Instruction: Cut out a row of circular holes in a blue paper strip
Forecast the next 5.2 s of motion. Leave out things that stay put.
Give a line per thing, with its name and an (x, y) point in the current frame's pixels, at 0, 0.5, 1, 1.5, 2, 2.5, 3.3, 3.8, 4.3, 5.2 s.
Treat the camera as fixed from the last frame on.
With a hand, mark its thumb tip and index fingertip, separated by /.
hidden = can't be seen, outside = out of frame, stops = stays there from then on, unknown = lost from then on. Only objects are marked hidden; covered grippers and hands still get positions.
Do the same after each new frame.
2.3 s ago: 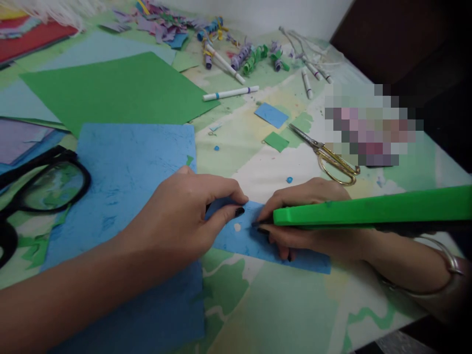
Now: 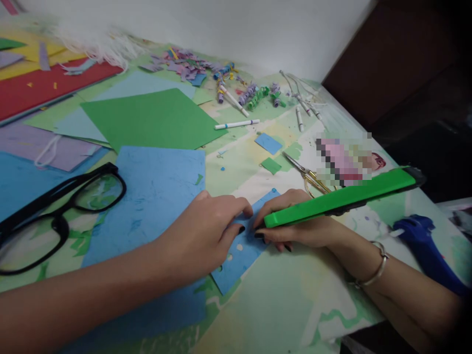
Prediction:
green utility knife: (341, 200) (344, 203) (349, 205) (348, 212) (350, 216) (347, 216) (339, 209) (338, 211) (345, 236) (341, 203)
left hand: (237, 222)/(250, 223) (237, 222)/(250, 223) (237, 222)/(250, 224) (237, 223)/(250, 223) (238, 221)/(250, 223) (237, 221)/(250, 223) (236, 222)/(249, 224) (236, 221)/(250, 223) (236, 224)/(249, 228) (239, 229)/(243, 236)

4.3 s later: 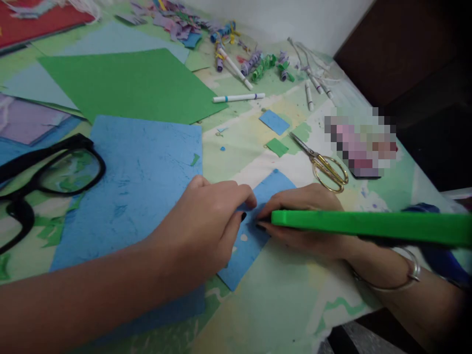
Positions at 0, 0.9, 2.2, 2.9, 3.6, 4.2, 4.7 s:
green utility knife: (369, 225) (369, 187) (373, 185) (377, 184) (374, 184) (378, 186) (383, 194)
left hand: (238, 210)/(253, 214) (242, 215)/(246, 223) (248, 231)/(247, 212) (246, 229)/(248, 214) (247, 230)/(248, 213) (241, 177)/(235, 149) (232, 179)/(241, 167)
right hand: (260, 221)/(261, 224) (265, 223)/(264, 220) (269, 223)/(263, 218) (270, 225)/(263, 218) (269, 223)/(264, 217) stops

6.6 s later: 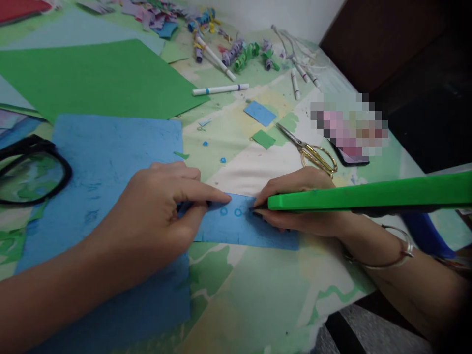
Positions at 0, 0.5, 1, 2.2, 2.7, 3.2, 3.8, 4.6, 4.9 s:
blue paper strip with holes: (239, 220) (239, 220) (239, 221) (238, 230) (237, 230) (237, 230) (245, 242) (245, 242) (252, 243)
green utility knife: (367, 197) (359, 186) (367, 188) (364, 178) (355, 178) (358, 182) (359, 178) (359, 178) (365, 200)
left hand: (206, 191)/(230, 197) (211, 201)/(241, 205) (210, 202)/(236, 204) (229, 205)/(249, 208) (229, 205)/(250, 209) (228, 208)/(249, 213) (237, 200)/(251, 191) (233, 206)/(251, 199) (234, 209)/(248, 204)

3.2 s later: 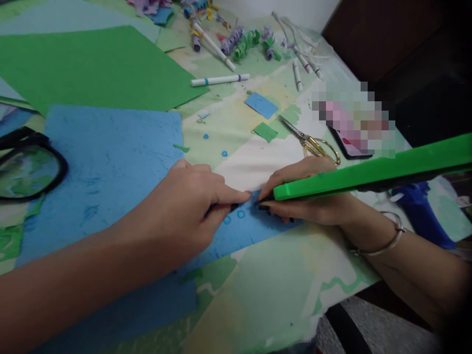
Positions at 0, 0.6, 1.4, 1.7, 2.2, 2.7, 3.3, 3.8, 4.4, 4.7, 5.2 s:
blue paper strip with holes: (240, 225) (249, 237) (249, 238) (256, 238) (259, 235) (258, 235) (261, 235) (264, 233) (271, 283) (300, 221) (293, 196)
green utility knife: (369, 174) (370, 170) (370, 170) (375, 193) (376, 168) (370, 167) (434, 99) (345, 104) (301, 134) (323, 171) (323, 171)
left hand: (231, 203)/(252, 208) (240, 195)/(254, 185) (236, 201)/(254, 194) (237, 204)/(251, 199) (246, 211)/(250, 194) (246, 209)/(252, 192) (261, 222)/(246, 179) (281, 232)/(253, 170) (265, 228)/(256, 194) (284, 149)/(253, 119) (298, 171)/(264, 112)
right hand: (263, 207)/(261, 204) (264, 208)/(260, 202) (266, 205)/(265, 205) (265, 208)/(261, 207) (265, 207)/(262, 202) (268, 207)/(264, 201) (298, 158)/(305, 167) (306, 168)/(294, 151) (283, 183)/(272, 154) (327, 122)/(302, 137) (309, 195)/(298, 204)

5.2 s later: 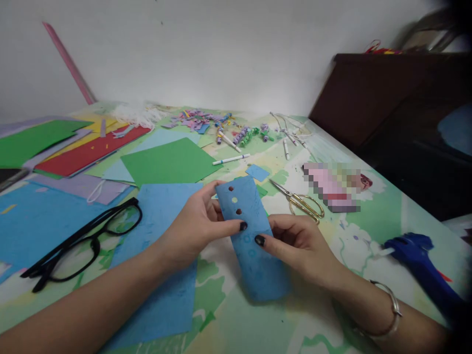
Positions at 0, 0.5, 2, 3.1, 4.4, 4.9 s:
blue paper strip with holes: (251, 238) (251, 242) (257, 255) (261, 248) (246, 215) (240, 222)
gold-handled scissors: (297, 201) (297, 201) (297, 201) (297, 201) (298, 208) (314, 182)
left hand: (251, 224)/(242, 190) (250, 224)/(239, 191) (264, 225)/(247, 211) (255, 220)/(246, 209) (259, 211)/(255, 223) (245, 216)/(239, 218)
right hand: (257, 237)/(254, 243) (253, 246)/(253, 246) (260, 240)/(250, 220) (256, 234)/(252, 214) (304, 214)/(305, 214) (308, 187)/(302, 178)

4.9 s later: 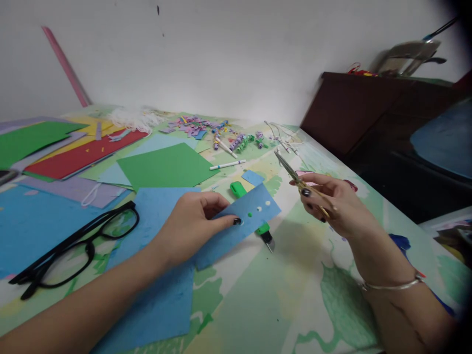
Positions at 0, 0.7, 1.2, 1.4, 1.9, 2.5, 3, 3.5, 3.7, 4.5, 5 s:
blue paper strip with holes: (237, 224) (236, 215) (236, 217) (235, 220) (234, 219) (234, 221) (234, 220) (227, 213) (228, 213) (229, 221) (227, 226)
gold-handled scissors: (305, 187) (286, 234) (286, 235) (285, 236) (285, 237) (284, 238) (284, 237) (285, 230) (283, 230) (284, 234) (283, 237)
left hand: (242, 218)/(236, 220) (230, 207)/(236, 206) (226, 208)/(236, 210) (226, 209)/(235, 211) (226, 209)/(236, 212) (227, 210)/(237, 214) (228, 209)/(237, 213) (230, 201)/(233, 201) (231, 201)/(235, 203) (230, 208)/(237, 208) (230, 213)/(235, 214)
right hand: (300, 191)/(295, 183) (279, 251)/(276, 254) (277, 253)/(273, 252) (276, 253)/(272, 253) (274, 253)/(273, 255) (273, 255)/(269, 254) (274, 255)/(272, 256) (278, 247)/(271, 247) (277, 247)/(271, 249) (279, 251)/(274, 254) (278, 254)/(271, 256)

